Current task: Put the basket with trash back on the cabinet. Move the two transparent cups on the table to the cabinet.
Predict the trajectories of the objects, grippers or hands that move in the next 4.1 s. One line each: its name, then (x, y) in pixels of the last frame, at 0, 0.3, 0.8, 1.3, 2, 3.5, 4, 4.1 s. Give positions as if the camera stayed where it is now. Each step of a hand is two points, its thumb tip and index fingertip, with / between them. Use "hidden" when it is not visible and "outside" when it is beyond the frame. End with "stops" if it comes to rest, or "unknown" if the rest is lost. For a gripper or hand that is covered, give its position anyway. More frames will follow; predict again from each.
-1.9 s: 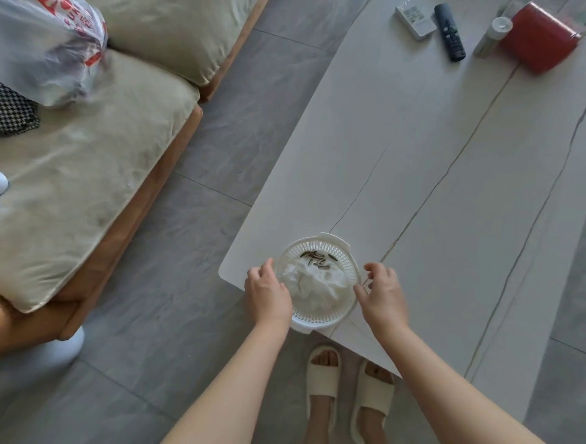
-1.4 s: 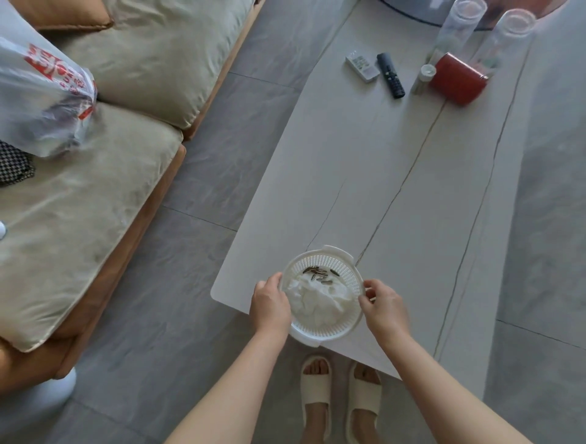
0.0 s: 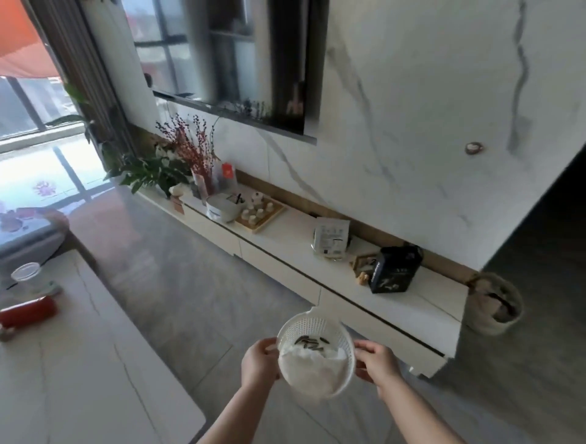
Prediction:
white plastic basket with tissue and shells: (316, 355) (378, 343) (416, 310) (439, 294) (431, 299) (436, 268) hidden hidden
left hand: (274, 354)/(280, 341) (339, 332)/(345, 324) (381, 296)/(388, 293) (406, 289)/(412, 287) (409, 298)/(404, 294) (360, 277)/(349, 281) (250, 279)/(239, 292) (231, 277)/(222, 291)
right hand: (351, 352)/(347, 346) (412, 353)/(411, 347) (443, 328)/(444, 321) (466, 317)/(458, 311) (450, 317)/(445, 312) (369, 277)/(369, 276) (268, 263)/(273, 265) (249, 260)/(254, 262)

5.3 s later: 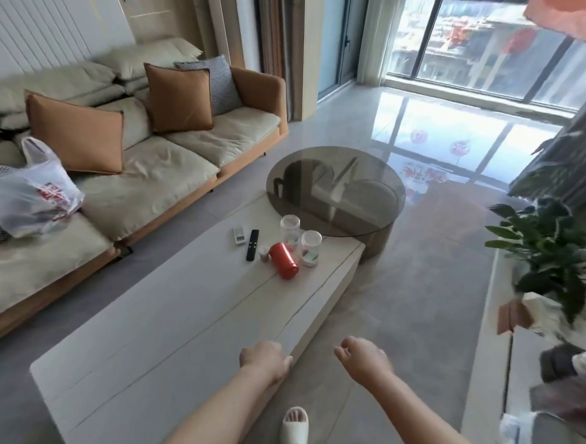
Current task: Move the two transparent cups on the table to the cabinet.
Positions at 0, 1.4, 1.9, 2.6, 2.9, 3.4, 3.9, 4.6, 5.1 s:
transparent cup: (290, 231) (290, 231) (297, 232) (360, 260) (393, 292) (434, 366) outside outside outside
transparent cup: (310, 248) (309, 246) (321, 246) (388, 277) (421, 317) (459, 405) outside outside outside
left hand: (291, 354)/(275, 359) (295, 233)/(290, 214) (302, 232)/(297, 214) (361, 261)/(368, 242) (396, 297)/(407, 274) (433, 369)/(464, 355) outside outside outside
right hand: (337, 344)/(343, 351) (305, 246)/(304, 227) (316, 241)/(320, 225) (381, 270)/(397, 256) (414, 310)/(436, 296) (455, 392)/(495, 394) outside outside outside

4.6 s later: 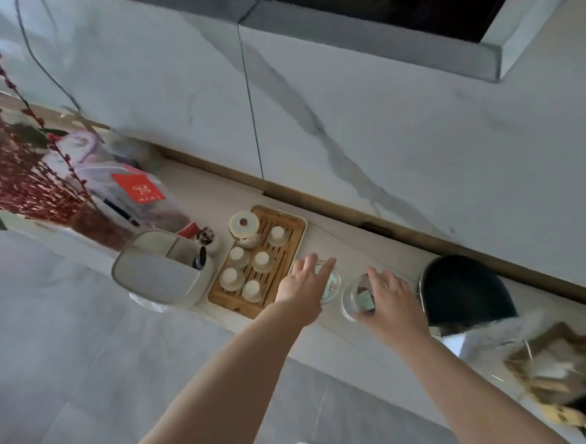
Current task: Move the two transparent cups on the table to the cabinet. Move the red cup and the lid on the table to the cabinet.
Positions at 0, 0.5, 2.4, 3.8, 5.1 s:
transparent cup: (324, 283) (334, 268) hidden hidden hidden
transparent cup: (362, 298) (360, 279) hidden hidden hidden
left hand: (318, 301)/(333, 252) (325, 285)/(342, 243) unknown
right hand: (353, 305)/(366, 265) (354, 288)/(364, 251) unknown

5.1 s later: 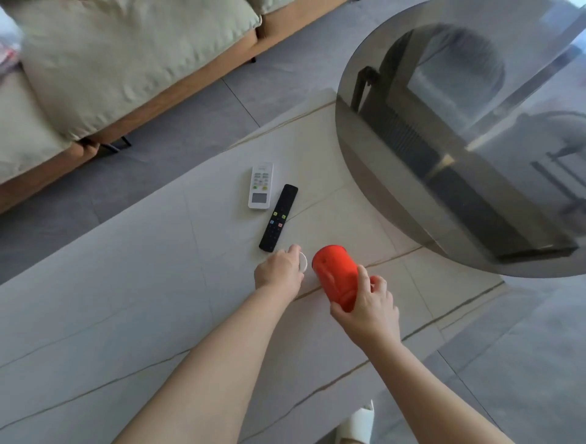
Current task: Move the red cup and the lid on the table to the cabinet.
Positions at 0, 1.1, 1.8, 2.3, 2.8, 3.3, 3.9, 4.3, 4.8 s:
red cup: (340, 276) hidden hidden hidden outside outside outside outside outside
small jar with white lid: (299, 263) hidden hidden hidden outside outside outside outside outside
left hand: (300, 268)/(295, 250) outside unknown

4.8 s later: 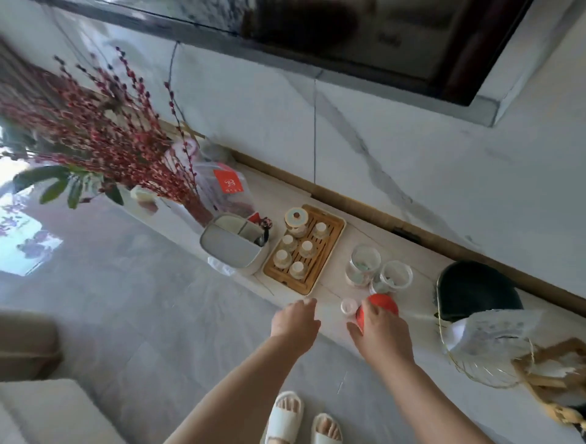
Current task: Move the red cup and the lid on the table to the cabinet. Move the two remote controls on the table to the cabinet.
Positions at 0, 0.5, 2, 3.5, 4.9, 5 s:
left hand: (318, 315)/(315, 298) (136, 417)/(135, 418) outside outside outside outside
right hand: (347, 318)/(361, 310) (176, 376)/(189, 348) outside outside outside outside

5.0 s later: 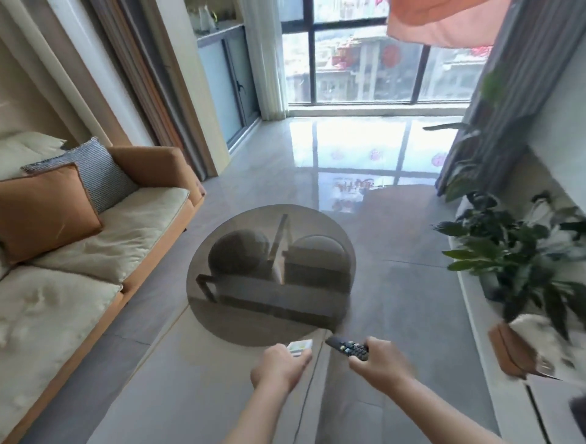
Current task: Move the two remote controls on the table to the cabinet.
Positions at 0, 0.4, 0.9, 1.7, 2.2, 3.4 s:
white remote control: (299, 349) (449, 379) outside outside outside outside
black remote control: (350, 348) (550, 413) outside outside outside outside
left hand: (308, 346)/(290, 360) (451, 371)/(411, 374) outside outside outside outside
right hand: (350, 355)/(364, 356) (541, 412)/(554, 420) outside outside outside outside

